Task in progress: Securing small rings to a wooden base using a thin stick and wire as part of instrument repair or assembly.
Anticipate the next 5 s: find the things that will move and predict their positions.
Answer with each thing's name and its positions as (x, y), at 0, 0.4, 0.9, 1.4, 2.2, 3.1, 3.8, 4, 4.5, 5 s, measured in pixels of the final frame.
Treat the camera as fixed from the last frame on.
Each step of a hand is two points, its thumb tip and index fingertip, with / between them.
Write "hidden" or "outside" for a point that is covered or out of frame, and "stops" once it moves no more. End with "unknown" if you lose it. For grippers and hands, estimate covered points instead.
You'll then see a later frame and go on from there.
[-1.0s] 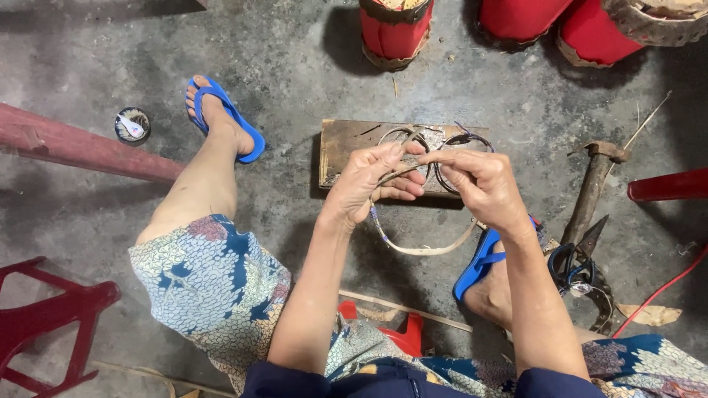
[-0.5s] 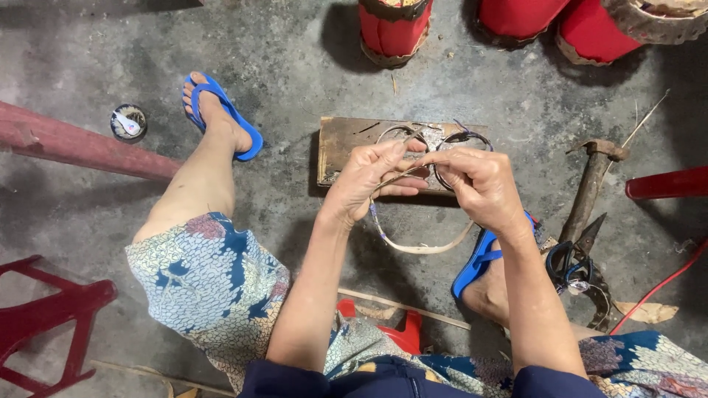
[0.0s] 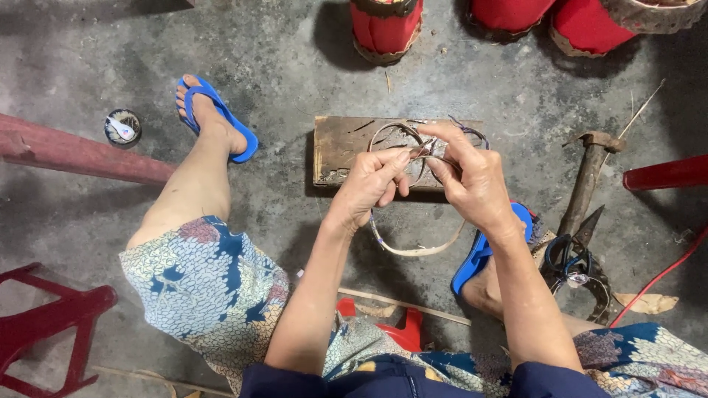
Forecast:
pale bamboo strip hoop: (418, 206) (420, 204) (404, 204) (388, 201) (397, 204) (395, 158) (395, 153) (393, 184) (418, 172) (445, 168)
left hand: (409, 153)/(422, 147) (404, 148)/(422, 148) (387, 155)/(390, 183) (378, 162)/(381, 183) (395, 161)/(395, 174) (374, 174)/(363, 161) (375, 151)/(353, 127) (406, 152)/(401, 161) (420, 167)/(410, 180) (451, 204)/(447, 222)
right hand: (432, 160)/(422, 130) (431, 158)/(424, 150) (414, 166)/(411, 162) (394, 167)/(393, 158) (402, 167)/(411, 172) (428, 157)/(430, 159) (426, 146)/(430, 150) (418, 147)/(419, 157) (429, 161)/(433, 158) (472, 192)/(468, 191)

